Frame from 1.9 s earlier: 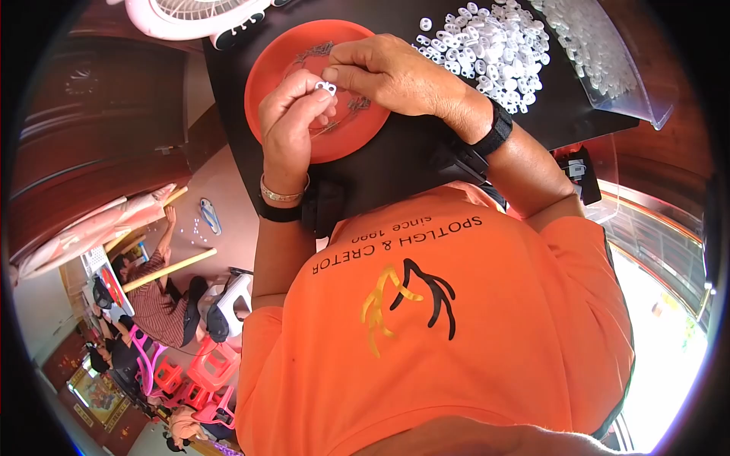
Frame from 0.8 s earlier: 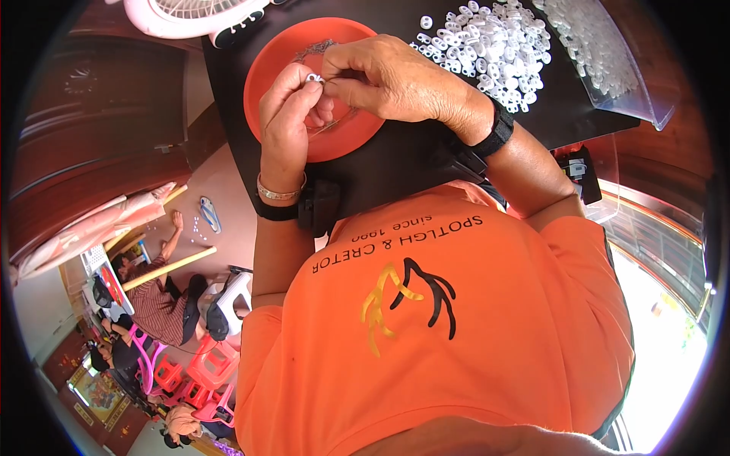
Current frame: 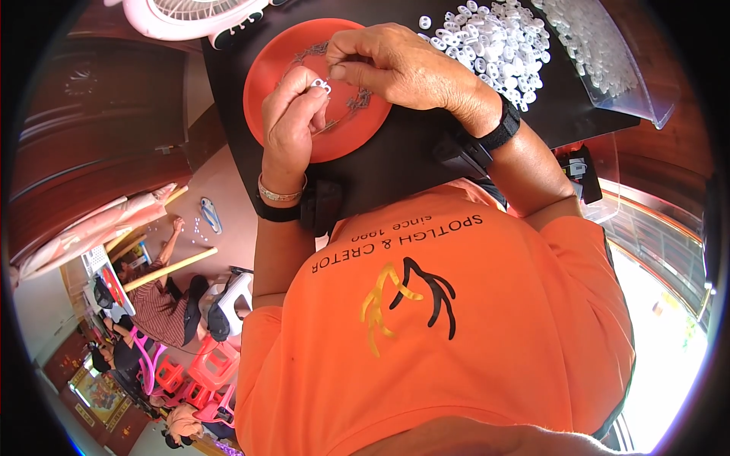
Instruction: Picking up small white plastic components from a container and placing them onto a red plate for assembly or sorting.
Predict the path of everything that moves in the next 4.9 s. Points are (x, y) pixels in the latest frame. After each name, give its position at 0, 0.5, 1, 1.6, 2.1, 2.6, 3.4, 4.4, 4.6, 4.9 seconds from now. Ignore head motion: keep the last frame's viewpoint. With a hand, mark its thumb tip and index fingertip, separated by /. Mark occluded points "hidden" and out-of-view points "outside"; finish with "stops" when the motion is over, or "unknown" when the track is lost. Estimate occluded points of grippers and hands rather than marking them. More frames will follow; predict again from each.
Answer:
small white two-hole plastic insert: (322, 85) (324, 89) (323, 88) (326, 88) (328, 86) (302, 72) (297, 42) (307, 21) (318, 16) (277, 42)
thin metal pin: (327, 79) (330, 83) (330, 82) (331, 82) (318, 73) (306, 66) (303, 34) (313, 13) (323, 8) (278, 33)
left hand: (318, 88)/(316, 107) (321, 90)/(321, 107) (320, 89)/(320, 107) (324, 88)/(322, 108) (327, 88)/(327, 106) (300, 76)/(310, 82) (296, 43)/(301, 57) (311, 22)/(315, 31) (321, 16)/(323, 27) (276, 43)/(284, 51)
right hand: (338, 73)/(343, 68) (340, 79)/(345, 74) (342, 78)/(346, 77) (340, 79)/(345, 76) (335, 79)/(345, 78) (330, 34)/(340, 31) (244, 361)/(244, 317) (261, 403)/(262, 365) (281, 420)/(276, 382) (290, 238)/(307, 210)

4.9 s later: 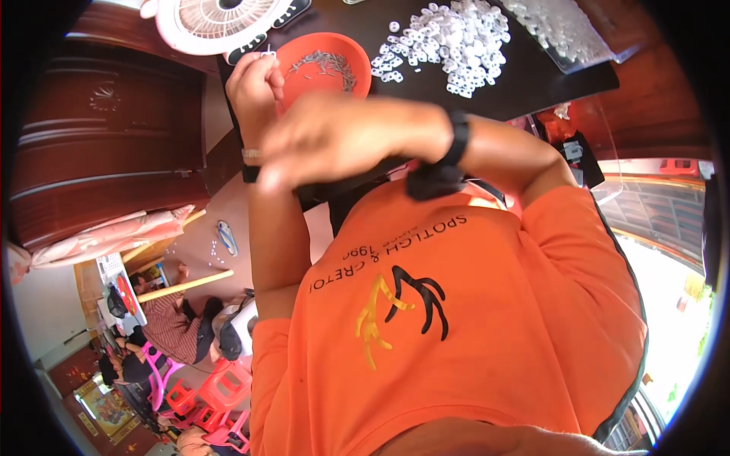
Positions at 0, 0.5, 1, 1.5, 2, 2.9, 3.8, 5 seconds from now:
small white two-hole plastic insert: (269, 55) (286, 61) (287, 61) (296, 63) (304, 63) (315, 68) stops
white oval plastic shell: hidden hidden hidden hidden (419, 26) (320, 53) stops
thin metal pin: (269, 48) (286, 55) (288, 54) hidden hidden (316, 62) (317, 62) (321, 66)
left hand: (268, 55)/(275, 62) (285, 61)/(294, 67) (286, 63)/(294, 72) (294, 64)/(302, 75) (302, 64)/(311, 73) (314, 71)/(321, 79) (311, 71)/(318, 80) (317, 72)/(323, 81)
right hand: (270, 186)/(291, 176) (383, 52)/(377, 45) (396, 47)/(395, 44) (428, 26)/(428, 21) (418, 28)/(420, 24) (329, 49)/(319, 47) (327, 53)/(322, 52) (327, 56)/(320, 56)

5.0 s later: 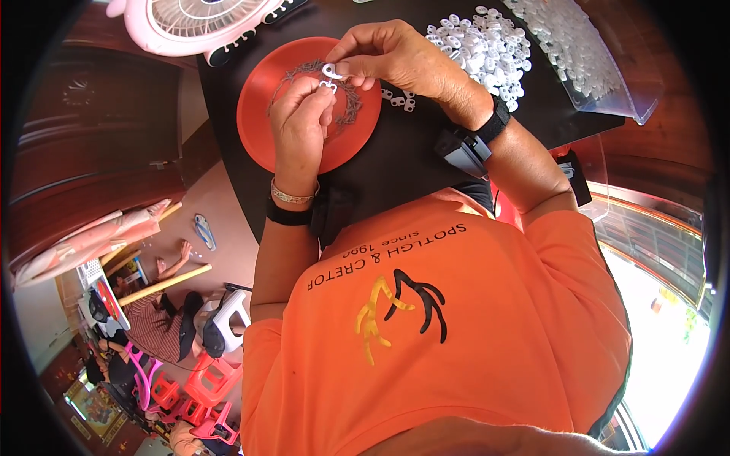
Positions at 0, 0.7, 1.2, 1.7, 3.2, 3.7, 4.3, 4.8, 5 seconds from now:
white oval plastic shell: (332, 71) (323, 75) (327, 77) (327, 83) (311, 82) (319, 85) (321, 93) (329, 94) (323, 91)
left hand: (325, 87)/(331, 98) (319, 84)/(330, 91) (315, 86)/(332, 91) (315, 83)/(330, 94) (292, 86)/(311, 85) (304, 85)/(321, 93) (303, 87)/(318, 99) (314, 89)/(320, 112) (308, 89)/(318, 103)
right hand: (338, 70)/(329, 67) (333, 88)/(318, 72) (335, 96)/(325, 73) (333, 102)/(323, 76) (321, 100)/(328, 84) (321, 107)/(332, 106) (322, 115)/(321, 89) (326, 112)/(325, 92) (324, 113)/(317, 89)

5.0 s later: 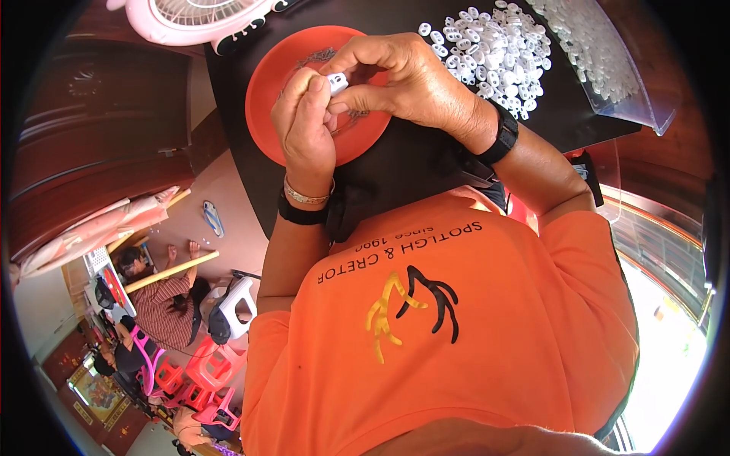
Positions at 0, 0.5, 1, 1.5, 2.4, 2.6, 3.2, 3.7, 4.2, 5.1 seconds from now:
small white two-hole plastic insert: hidden hidden hidden hidden (323, 54) (305, 53) (301, 59) (284, 63) (288, 62) (330, 76)
left hand: (320, 80)/(331, 95) (312, 75)/(321, 100) (279, 71)/(300, 94) (283, 67)/(300, 89) (312, 62)/(335, 67) (298, 60)/(322, 61) (292, 60)/(311, 63) (278, 67)/(290, 74) (282, 65)/(294, 72) (328, 77)/(333, 89)

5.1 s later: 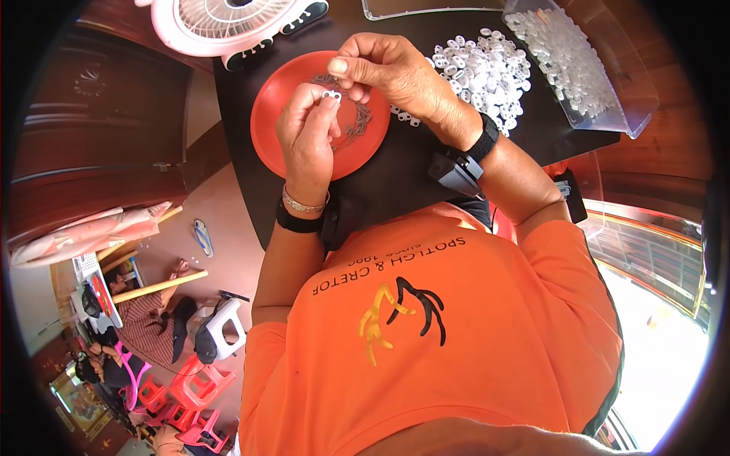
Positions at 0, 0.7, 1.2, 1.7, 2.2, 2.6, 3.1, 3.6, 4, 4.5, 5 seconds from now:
small white two-hole plastic insert: (332, 96) (332, 95) (334, 99) (326, 94) (330, 96) (320, 94) (303, 92) (311, 90) stops
white oval plastic shell: (417, 57) (417, 57) (417, 57) (417, 57) (417, 57) (417, 57) (417, 57) (382, 63) (345, 72) (330, 86) (327, 88)
thin metal pin: (335, 79) (332, 89) (330, 88) (328, 87) (319, 86) (312, 85) (304, 84) (313, 82) stops
left hand: (330, 97)/(333, 108) (329, 96)/(335, 110) (329, 97)/(331, 115) (322, 96)/(328, 109) (329, 99)/(332, 114) (319, 95)/(324, 104) (299, 93)/(305, 100) (305, 92)/(313, 99) (310, 92)/(324, 97) (302, 92)/(319, 98) (303, 92)/(320, 98)
right hand: (331, 66)/(339, 78) (327, 79)/(333, 89) (324, 86)/(329, 93) (331, 72)/(330, 81) (332, 84)/(344, 86) (353, 47)/(358, 52) (422, 50)/(423, 49) (412, 52)/(413, 45) (351, 72)/(341, 64) (338, 93)/(320, 82) (335, 89)/(325, 83)

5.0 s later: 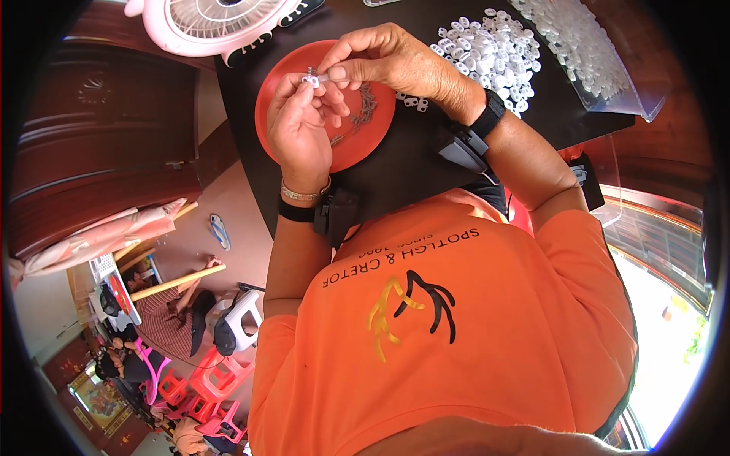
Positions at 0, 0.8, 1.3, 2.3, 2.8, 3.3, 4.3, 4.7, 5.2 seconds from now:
small white two-hole plastic insert: (310, 81) (318, 80) (321, 82) (327, 86) stops
white oval plastic shell: (324, 78) (330, 58) (329, 60) (329, 65) (331, 66) (330, 67) (331, 69) (327, 76) (327, 82)
thin metal pin: (310, 71) (317, 71) (321, 73) (328, 77) (329, 77) (330, 78) (330, 79) hidden hidden
left hand: (301, 83)/(319, 88) (309, 83)/(322, 85) (307, 84)/(322, 87) (321, 86)/(330, 99) (323, 87)/(331, 100) unknown
right hand: (335, 77)/(324, 72) (336, 56)/(331, 52) (333, 72)/(321, 65) (338, 68)/(325, 61) (337, 64)/(328, 62) (337, 66)/(328, 64) (339, 65)/(329, 62) (335, 79)/(325, 75) (338, 101)/(326, 84)

